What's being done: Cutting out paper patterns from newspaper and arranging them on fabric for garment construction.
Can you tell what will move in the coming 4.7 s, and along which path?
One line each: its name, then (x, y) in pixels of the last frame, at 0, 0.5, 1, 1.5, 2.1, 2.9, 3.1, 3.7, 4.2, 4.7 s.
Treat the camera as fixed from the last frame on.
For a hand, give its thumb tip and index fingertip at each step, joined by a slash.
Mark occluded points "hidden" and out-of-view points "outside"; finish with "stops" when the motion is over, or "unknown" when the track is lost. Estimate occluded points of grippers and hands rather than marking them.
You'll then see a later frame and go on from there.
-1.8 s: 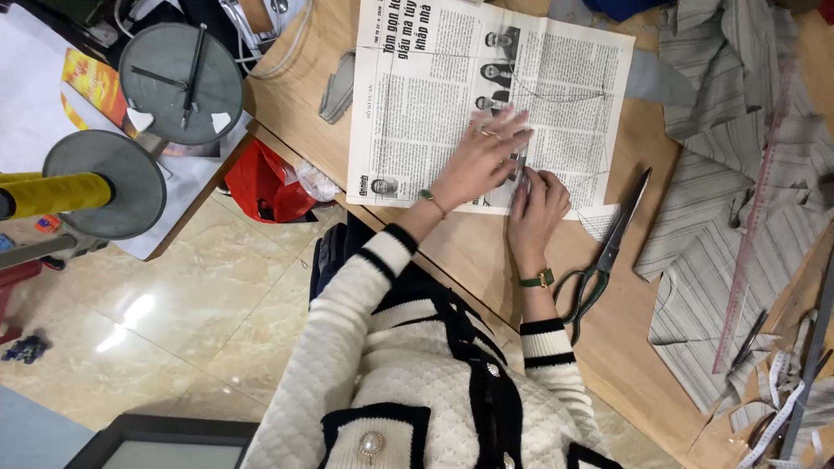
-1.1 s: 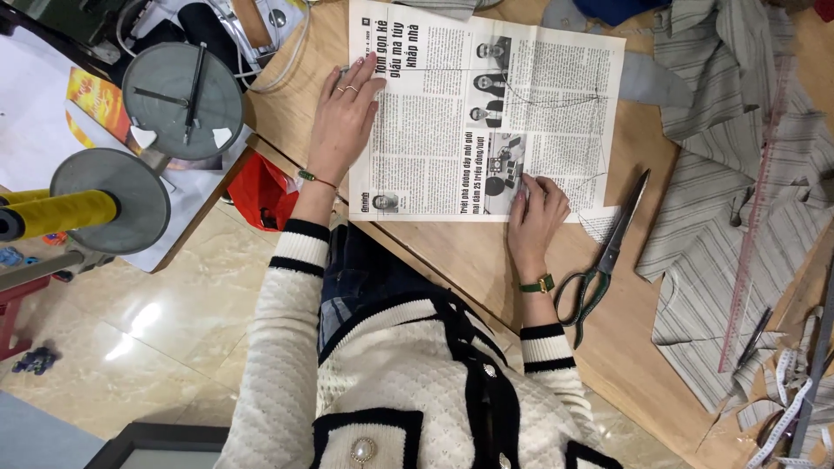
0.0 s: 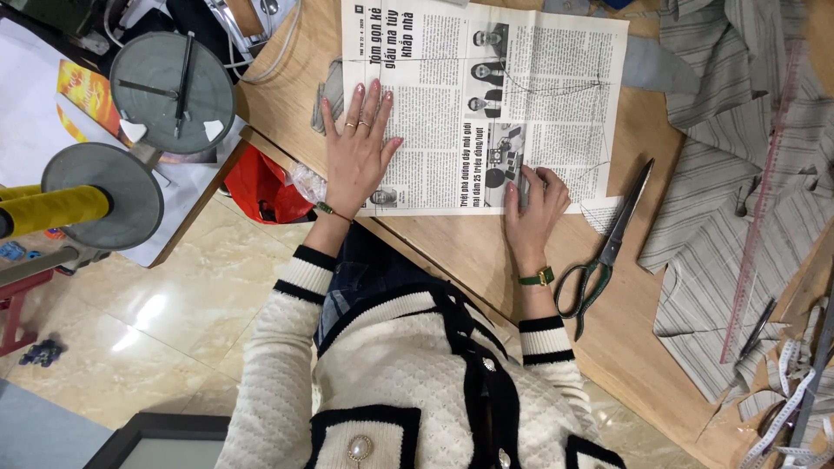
newspaper sheet with drawn pattern: (481, 109) (481, 109) (481, 109) (481, 109) (481, 109) (481, 109) (481, 109) (492, 98) stops
large green-handled scissors: (611, 248) (611, 248) (611, 248) (611, 248) (611, 248) (611, 248) (611, 248) (612, 249) (591, 302) (572, 302)
left hand: (404, 136)/(390, 92) (404, 134)/(395, 89) (403, 133)/(393, 91) (400, 131)/(392, 90) (402, 130)/(386, 88) (554, 165)/(576, 142) (557, 169)/(580, 141) (561, 194)/(585, 139) stops
right hand: (513, 184)/(524, 167) (479, 206)/(493, 187) (493, 203)/(507, 188) (499, 202)/(514, 181) (495, 201)/(520, 181) (498, 203)/(520, 183) (497, 203)/(520, 183) (578, 288)/(625, 275) (610, 336)/(565, 320) (620, 343)/(554, 311)

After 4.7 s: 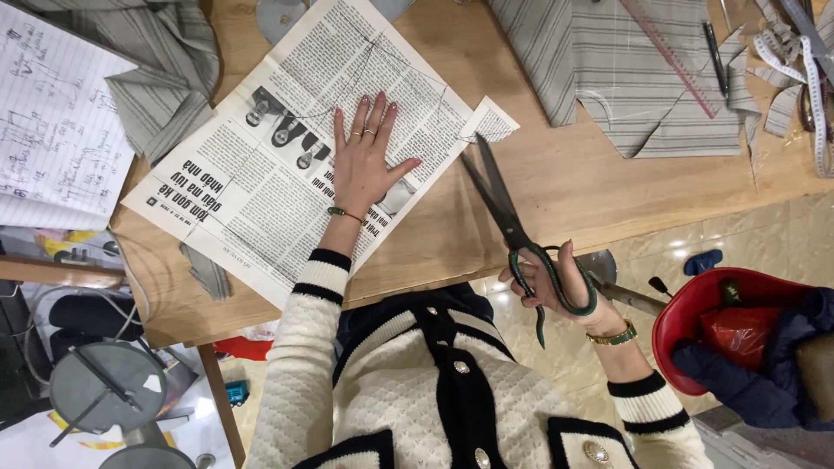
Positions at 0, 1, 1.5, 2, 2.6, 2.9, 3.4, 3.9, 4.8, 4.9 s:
large green-handled scissors: (513, 233) (504, 230) (501, 233) (497, 233) (485, 234) (477, 235) (457, 227) (441, 220) (426, 211) (424, 208)
left hand: (425, 159)/(396, 104) (423, 161)/(395, 106) (423, 161)/(394, 106) (422, 159)/(394, 105) (420, 160)/(393, 105) (418, 158)/(392, 104) (410, 150)/(390, 102) (403, 143)/(388, 101) stops
right hand: (571, 237)/(509, 251) (524, 253)/(507, 229) (517, 256)/(505, 232) (514, 257)/(503, 236) (496, 248)/(482, 231) (488, 251)/(475, 235) (465, 247)/(457, 230) (445, 241)/(441, 223) (419, 230)/(424, 216) (418, 224)/(421, 212)

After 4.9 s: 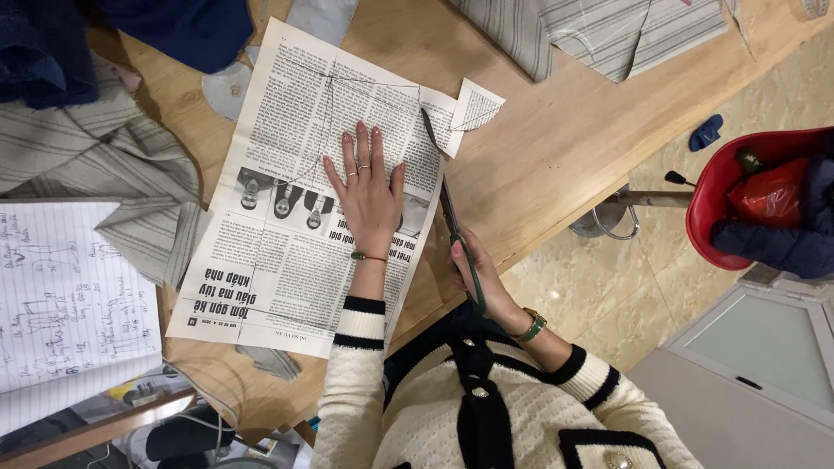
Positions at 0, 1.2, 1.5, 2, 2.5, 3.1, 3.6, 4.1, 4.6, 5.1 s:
large green-handled scissors: (450, 218) (441, 213) (442, 218) (441, 215) (436, 212) (433, 214) (433, 211) stops
right hand: (454, 239)/(448, 222) (442, 236)/(440, 220) (452, 241)/(442, 221) (444, 230)/(439, 215) (434, 225)/(431, 212) (429, 225)/(426, 209) (430, 215)/(423, 201) (428, 223)/(423, 211) (427, 222)/(421, 211) (426, 212)/(421, 203)

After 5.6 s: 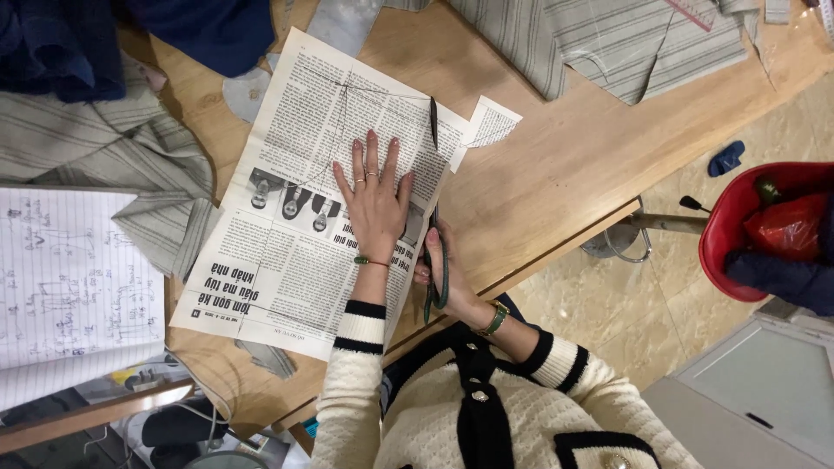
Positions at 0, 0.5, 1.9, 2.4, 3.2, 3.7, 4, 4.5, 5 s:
newspaper sheet with drawn pattern: (322, 205) (315, 209) (340, 244) (338, 245) (337, 245) (340, 247) (349, 249) (341, 236) (343, 239)
large green-handled scissors: (434, 219) (491, 196) (526, 153) (518, 153) (496, 149) (491, 151) (524, 160) (547, 146) (507, 111)
left hand: (413, 171)/(396, 140) (412, 174)/(397, 141) (437, 203)/(426, 172) (435, 204)/(425, 173) (437, 205)/(421, 175) (435, 207)/(422, 175) (448, 228)/(444, 194) (450, 247)/(453, 215) (452, 248)/(456, 213)
right hand: (430, 226)/(424, 216) (482, 192)/(463, 223) (550, 162)/(513, 153) (547, 162)/(520, 157) (517, 158)/(491, 150) (519, 157)/(491, 155) (565, 157)/(525, 160) (597, 133)/(554, 149) (550, 87)/(509, 102)

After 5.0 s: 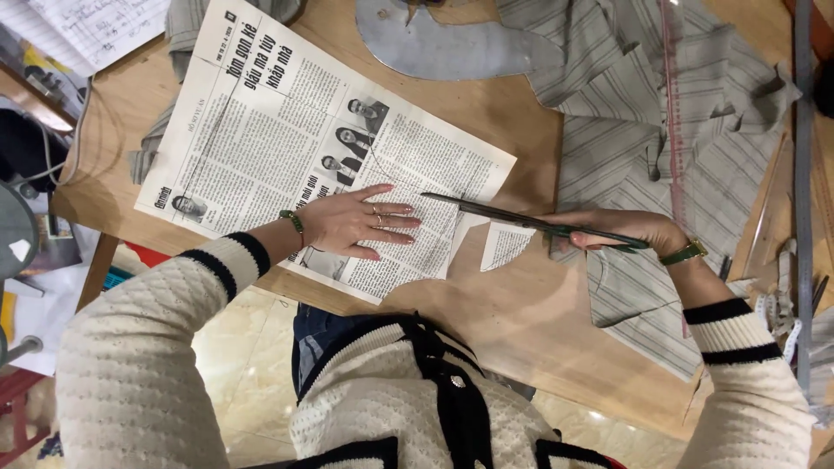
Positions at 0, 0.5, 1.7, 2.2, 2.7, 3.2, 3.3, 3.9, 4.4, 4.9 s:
large green-handled scissors: (524, 220) (526, 213) (511, 219) (495, 227) (495, 230) (495, 228) (496, 226) (494, 225) (491, 230) (493, 234)
left hand: (383, 261)/(415, 242) (383, 260)/(417, 241) (382, 259)/(413, 232) (382, 259)/(405, 232) (382, 259)/(391, 231) (382, 258)/(399, 232) (383, 257)/(404, 232) (382, 257)/(406, 231) (383, 254)/(404, 230) (379, 227)/(386, 225)
right hand: (566, 236)/(532, 217) (551, 234)/(526, 211) (535, 244)/(517, 218) (520, 248)/(503, 222) (518, 254)/(500, 229) (518, 242)/(500, 225) (516, 243)/(500, 224) (505, 250)/(489, 217) (503, 254)/(489, 222) (516, 260)/(502, 234)

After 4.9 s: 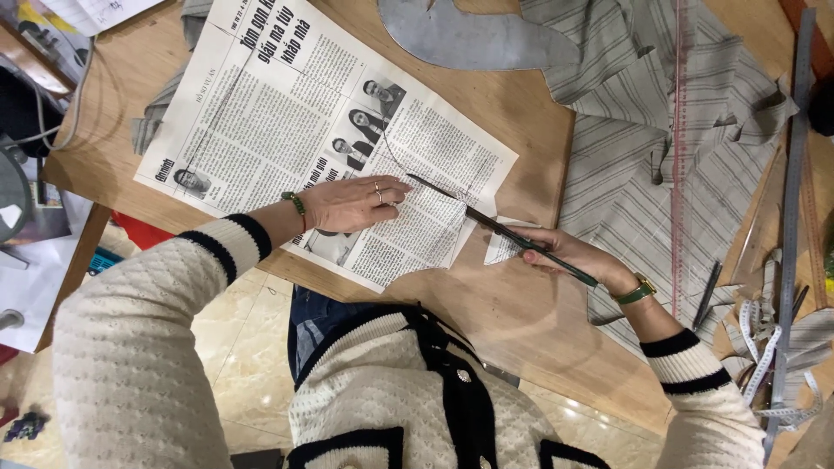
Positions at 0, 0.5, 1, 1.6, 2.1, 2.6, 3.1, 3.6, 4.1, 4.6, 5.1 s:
large green-handled scissors: (496, 227) (494, 226) (485, 229) (479, 235) (473, 245) (456, 246) (455, 251) (446, 249) (440, 249) (433, 249) (431, 250)
left hand: (382, 214)/(389, 212) (383, 211)/(390, 182) (381, 211)/(387, 178) (381, 201)/(380, 183) (377, 189)/(377, 182) (375, 187)/(376, 177) (376, 183)/(377, 175) stops
right hand: (519, 254)/(505, 228) (518, 254)/(506, 227) (505, 255)/(496, 229) (493, 261)/(484, 236) (478, 265)/(473, 239) (457, 267)/(454, 239) (455, 268)/(454, 244) (442, 265)/(445, 241) (437, 268)/(442, 244) (426, 264)/(428, 250) (425, 269)/(426, 252)

